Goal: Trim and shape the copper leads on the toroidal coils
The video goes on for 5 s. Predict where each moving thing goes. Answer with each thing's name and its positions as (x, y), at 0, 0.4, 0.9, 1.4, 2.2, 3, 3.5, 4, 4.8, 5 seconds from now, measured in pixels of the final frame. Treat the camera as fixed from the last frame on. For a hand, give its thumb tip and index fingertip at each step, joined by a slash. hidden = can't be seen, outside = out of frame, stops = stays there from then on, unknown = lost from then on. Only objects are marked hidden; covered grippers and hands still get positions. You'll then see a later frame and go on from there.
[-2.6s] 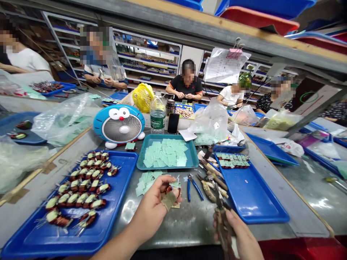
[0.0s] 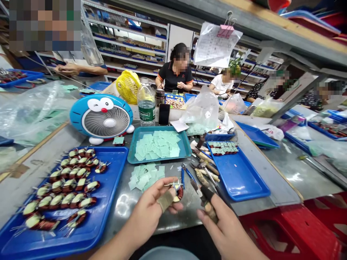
copper toroidal coil with green base plate: (177, 192) (178, 191) (173, 191) (175, 188) (177, 188) (176, 185) (163, 185) (167, 183) (176, 196) (172, 185)
pliers with tape-wrapped handles: (205, 201) (195, 189) (193, 190) (192, 178) (191, 179) (192, 181) (197, 188) (204, 193) stops
left hand: (178, 190)/(177, 181) (171, 186)/(174, 175) (167, 185)/(172, 175) (176, 195)/(175, 177) (177, 197)/(176, 178) (176, 188)/(175, 176) (158, 180)/(169, 174) (163, 179)/(169, 172) (174, 205)/(173, 179) (173, 191)/(175, 181)
right hand: (200, 213)/(197, 201) (184, 197)/(184, 185) (177, 198)/(183, 184) (180, 185)/(183, 177) (179, 185)/(184, 176) (180, 186)/(185, 174) (188, 197)/(191, 183) (188, 204)/(192, 188) (177, 196)/(173, 193) (183, 189)/(180, 186)

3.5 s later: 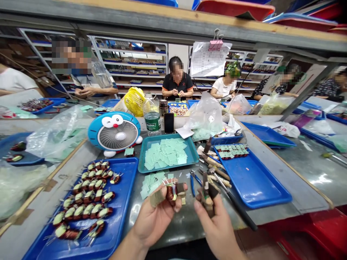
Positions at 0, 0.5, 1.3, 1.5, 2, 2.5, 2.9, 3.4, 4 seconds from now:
copper toroidal coil with green base plate: (172, 192) (175, 191) (186, 205) (182, 196) (182, 200) (183, 202) (183, 199) stops
pliers with tape-wrapped handles: (207, 194) (216, 203) stops
left hand: (167, 187)/(177, 181) (172, 186)/(177, 179) (185, 212)/(182, 186) (183, 198)/(184, 188) (183, 199)/(183, 186) (183, 196)/(182, 190) (182, 200)/(182, 185) (184, 196)/(183, 187) (183, 199)/(180, 181)
right hand: (197, 204)/(200, 189) (200, 211)/(202, 194) (186, 203)/(183, 200) (193, 195)/(190, 192) (187, 199)/(184, 189) (181, 190)/(185, 191) (185, 192)/(186, 185) (185, 191)/(185, 188) (186, 195)/(189, 179)

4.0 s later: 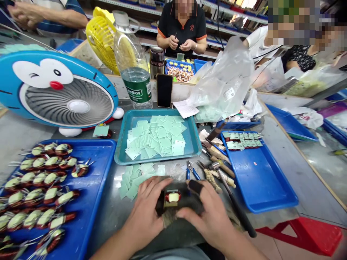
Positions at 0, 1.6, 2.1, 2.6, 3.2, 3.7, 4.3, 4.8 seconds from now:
copper toroidal coil with green base plate: (172, 197) (262, 145) stops
pliers with tape-wrapped handles: (216, 212) (216, 212) (216, 212) (216, 212) (213, 216) (214, 250) (205, 256) outside
copper toroidal coil with bare leads: (80, 170) (80, 170) (80, 170) (77, 178) (151, 213) (162, 230) (165, 249) outside
right hand: (180, 209)/(186, 186) (291, 140)/(282, 141) unknown

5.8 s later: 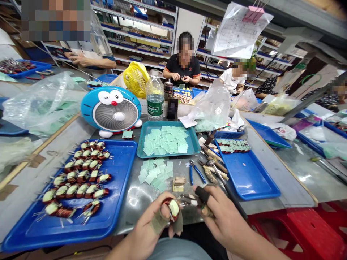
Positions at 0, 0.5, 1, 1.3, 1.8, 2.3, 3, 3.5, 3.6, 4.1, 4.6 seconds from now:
pliers with tape-wrapped handles: (198, 203) (203, 203) (200, 203) (200, 199) (200, 210) (200, 206) (205, 201) (208, 208) (208, 208) (211, 215) (211, 205)
copper toroidal coil with bare leads: (171, 208) (175, 213) (174, 213) (167, 203) (173, 208) (174, 202) (174, 207) (180, 211) (182, 209) (185, 220) (180, 217)
left hand: (168, 208)/(179, 215) (170, 203)/(182, 213) (170, 204)/(180, 214) (170, 208)/(175, 206) (180, 219)/(180, 207) (183, 213)/(182, 195) (175, 205)/(185, 211) (177, 205)/(186, 213) (178, 203)/(187, 213) (182, 218)/(187, 225) (178, 213)/(188, 220)
right hand: (206, 211)/(194, 193) (209, 201)/(195, 185) (204, 204)/(191, 187) (200, 206)/(192, 188) (196, 224)/(188, 208) (202, 218)/(197, 215) (213, 206)/(199, 189) (216, 210)/(201, 193) (216, 211)/(202, 193) (218, 217)/(201, 199) (214, 211)/(202, 191)

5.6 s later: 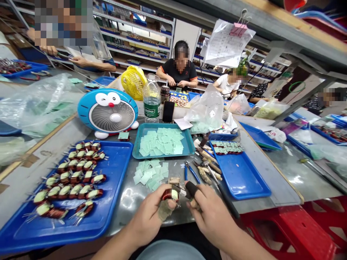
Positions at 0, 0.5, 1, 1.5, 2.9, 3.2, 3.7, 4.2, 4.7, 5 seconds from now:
pliers with tape-wrapped handles: (190, 196) (196, 189) (187, 187) (193, 193) (195, 207) (196, 208) (195, 203) (194, 202) (190, 201) (189, 201)
copper toroidal coil with bare leads: (171, 195) (175, 201) (168, 202) (164, 198) (165, 210) (165, 209) (166, 210) (165, 210) (158, 208) (156, 208)
left hand: (173, 202)/(178, 193) (177, 213)/(173, 193) (173, 213)/(175, 202) (167, 208)/(168, 191) (166, 220)/(172, 216) (160, 211)/(170, 215) (161, 210)/(174, 211) (162, 212)/(176, 205) (154, 208)/(170, 207) (151, 208)/(167, 208)
right hand: (195, 205)/(187, 188) (188, 198)/(185, 185) (181, 199)/(178, 187) (201, 200)/(192, 193) (201, 213)/(190, 202) (209, 209)/(199, 205) (202, 207)/(191, 198) (198, 208)/(190, 202) (200, 205)/(197, 210) (200, 202)/(196, 209)

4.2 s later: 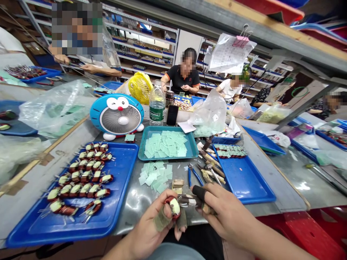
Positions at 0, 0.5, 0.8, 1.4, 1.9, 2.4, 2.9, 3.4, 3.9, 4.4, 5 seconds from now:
pliers with tape-wrapped handles: (198, 202) (195, 201) (194, 201) (199, 204) (199, 213) (196, 209) (205, 207) (207, 208) (209, 214) (204, 209) (201, 208)
copper toroidal coil with bare leads: (172, 207) (166, 205) (164, 205) (169, 203) (174, 210) (173, 206) (174, 211) (179, 210) (182, 213) (180, 217) (177, 211)
left hand: (170, 209)/(182, 203) (163, 204)/(177, 205) (160, 204)/(174, 206) (171, 214)/(175, 202) (182, 221)/(182, 210) (182, 219)/(180, 198) (176, 217)/(181, 223) (180, 212)/(188, 220) (183, 219)/(189, 226) (180, 214)/(188, 228) (181, 218)/(182, 223)
right hand: (203, 208)/(195, 202) (205, 206)/(202, 210) (205, 203)/(201, 209) (201, 210)/(193, 194) (206, 219)/(195, 204) (205, 215)/(196, 210) (214, 208)/(204, 203) (213, 208)/(200, 197) (216, 216)/(201, 200) (209, 210)/(194, 191) (209, 211)/(200, 204)

